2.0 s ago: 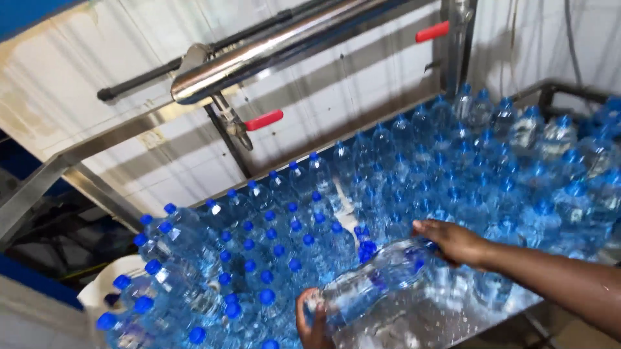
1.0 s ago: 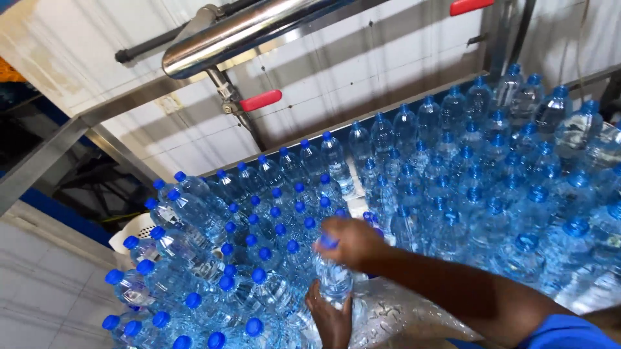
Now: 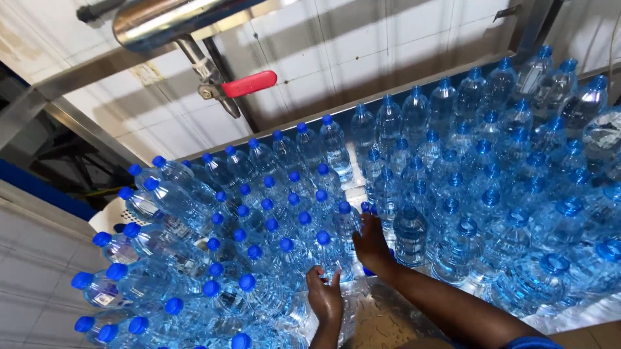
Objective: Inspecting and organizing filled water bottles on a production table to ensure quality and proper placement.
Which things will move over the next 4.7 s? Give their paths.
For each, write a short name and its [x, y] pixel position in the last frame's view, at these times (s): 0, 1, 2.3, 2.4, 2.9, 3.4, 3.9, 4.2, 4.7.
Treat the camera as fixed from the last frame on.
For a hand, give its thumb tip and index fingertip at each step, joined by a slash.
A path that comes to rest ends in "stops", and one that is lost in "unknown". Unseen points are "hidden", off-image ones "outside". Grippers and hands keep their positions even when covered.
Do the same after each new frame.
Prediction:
clear water bottle: [409, 236] [409, 236] [362, 311] [361, 308] [363, 327] outside [304, 337] [293, 312] [298, 320]
blue bottle cap: hidden hidden [432, 299] [418, 286] [424, 292] [436, 287] [291, 297] [282, 272] [282, 280]
left hand: [338, 271]/[324, 271] [355, 291]/[353, 290] [311, 302]/[307, 288] [305, 303]/[317, 290] [311, 311]/[304, 298] outside/[324, 338] [339, 346]/[343, 307] [335, 323]/[331, 297] [364, 319]/[368, 304]
right hand: [357, 233]/[360, 216] [375, 246]/[376, 236] [439, 259]/[425, 231] [432, 260]/[418, 233] [423, 249]/[430, 263] [429, 242]/[450, 270] [287, 289]/[294, 277] [331, 251]/[344, 267] [363, 265]/[360, 266]

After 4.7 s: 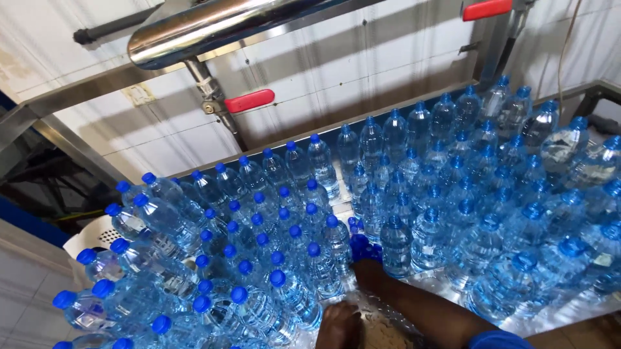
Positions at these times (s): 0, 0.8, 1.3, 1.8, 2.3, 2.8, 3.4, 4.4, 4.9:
clear water bottle: [396, 247] [402, 249] [393, 280] [390, 248] [383, 268] [367, 292] [337, 299] stops
blue bottle cap: hidden hidden hidden [440, 196] [443, 209] [422, 220] [329, 273] hidden hidden
left hand: [357, 322]/[359, 306] [352, 289]/[353, 280] [334, 277]/[361, 273] [314, 271]/[329, 256] [312, 278]/[309, 268] outside/[334, 328] [344, 326]/[360, 305] [364, 245]/[354, 220] [362, 236]/[350, 218]
right hand: [353, 271]/[350, 273] [383, 222]/[390, 212] [416, 243]/[404, 242] [434, 196]/[418, 182] [425, 194]/[419, 203] [410, 208]/[408, 227] [315, 271]/[319, 268] [355, 272]/[345, 242] [362, 236]/[358, 229]

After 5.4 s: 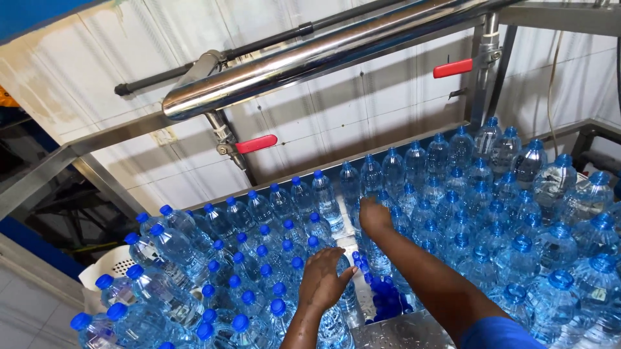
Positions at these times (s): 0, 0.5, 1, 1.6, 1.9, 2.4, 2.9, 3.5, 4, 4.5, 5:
clear water bottle: [374, 238] [371, 255] [368, 231] [372, 255] [357, 291] [328, 339] outside outside [335, 333] stops
blue bottle cap: [376, 243] [404, 223] [456, 185] [432, 190] [417, 216] [392, 258] hidden hidden [317, 293] stops
left hand: [354, 267]/[344, 249] [345, 256]/[340, 241] [264, 225]/[308, 229] [294, 277]/[312, 273] [345, 344]/[303, 313] outside outside outside [336, 322]/[323, 290] [343, 333]/[334, 302] [342, 325]/[336, 298]
right hand: [368, 214]/[364, 202] [360, 234]/[358, 220] [439, 173]/[426, 177] [429, 194]/[430, 196] [392, 204]/[386, 223] [386, 237]/[414, 262] [353, 309]/[388, 340] outside [388, 317]/[375, 307] [369, 288]/[367, 287] [358, 200]/[360, 191]

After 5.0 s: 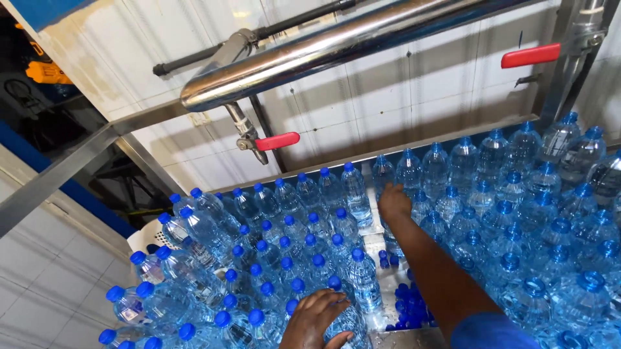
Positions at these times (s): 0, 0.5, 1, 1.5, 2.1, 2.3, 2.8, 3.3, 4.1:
clear water bottle: [395, 231] [394, 238] [355, 221] [362, 306] [344, 318] [336, 316] outside outside outside
blue bottle cap: hidden hidden [409, 149] [475, 225] [447, 239] [449, 254] [457, 306] [461, 263] outside
left hand: [352, 331]/[350, 301] [352, 329]/[350, 300] [258, 261]/[285, 248] [274, 281]/[288, 265] [263, 321]/[267, 290] [255, 296]/[284, 292] [257, 311]/[293, 312] outside outside/[328, 309]
right hand: [387, 197]/[391, 188] [389, 201]/[385, 193] [394, 154]/[396, 153] [460, 197]/[434, 203] [443, 205]/[410, 216] [433, 259]/[419, 246] [468, 323]/[464, 297] [441, 258]/[444, 272] outside

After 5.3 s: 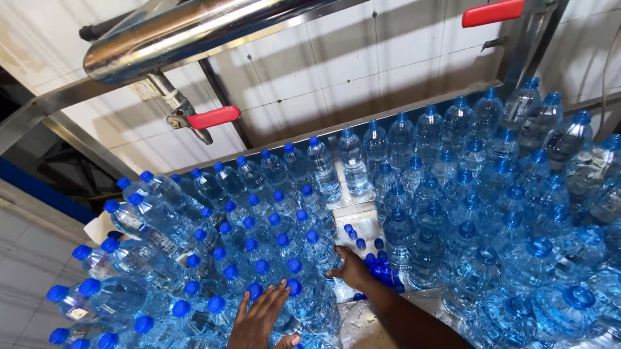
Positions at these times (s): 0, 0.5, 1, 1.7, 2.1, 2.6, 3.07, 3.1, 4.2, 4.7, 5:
clear water bottle: [353, 163] [353, 163] [353, 163] [346, 162] [336, 177] outside outside outside outside [352, 193] [352, 180]
blue bottle cap: hidden hidden hidden hidden hidden [365, 198] [402, 241] [379, 218] hidden [339, 141] [343, 145]
left hand: [301, 331]/[290, 285] [304, 338]/[289, 292] [305, 332]/[292, 292] [288, 317]/[292, 296] [255, 312]/[238, 274] [203, 246]/[239, 237] [193, 301]/[216, 252] [168, 286]/[223, 247] outside [358, 310]/[314, 269] [356, 308]/[317, 268]
right hand: [325, 273]/[335, 246] [348, 253]/[345, 251] [346, 207]/[347, 207] [341, 134]/[343, 136] [324, 118]/[333, 142] [363, 128]/[360, 120] [395, 139]/[364, 147] [399, 136]/[367, 134] [385, 195]/[382, 225] [330, 132]/[339, 124] [339, 149]/[352, 142]

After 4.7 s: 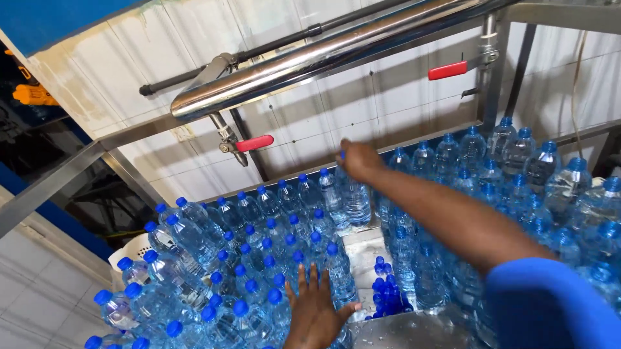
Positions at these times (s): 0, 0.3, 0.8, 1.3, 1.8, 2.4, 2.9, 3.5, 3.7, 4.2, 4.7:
clear water bottle: hidden hidden hidden hidden [494, 312] [486, 326] [416, 284] [335, 258] [340, 275] [335, 286] [357, 297]
blue bottle cap: [343, 155] [348, 168] [345, 161] stops
blue bottle cap: hidden hidden hidden hidden [368, 266] [425, 272] [539, 285] [413, 215] [415, 227] [419, 263] hidden
left hand: [363, 300]/[325, 270] [363, 309]/[328, 279] [337, 301]/[335, 290] [360, 310]/[329, 284] [357, 300]/[329, 275] [363, 298]/[342, 271] [317, 273]/[341, 270] [250, 266]/[284, 263] [276, 277]/[308, 294] [264, 279]/[284, 282] [339, 335]/[304, 313]
right hand: [337, 158]/[345, 152] [345, 178]/[356, 172] [349, 210]/[366, 195] [375, 273]/[374, 271] [369, 264]/[369, 261] [471, 296]/[479, 284] [510, 271]/[522, 268] [420, 223]/[407, 204] [423, 245]/[409, 232] [427, 264]/[424, 259] [398, 205]/[391, 227]

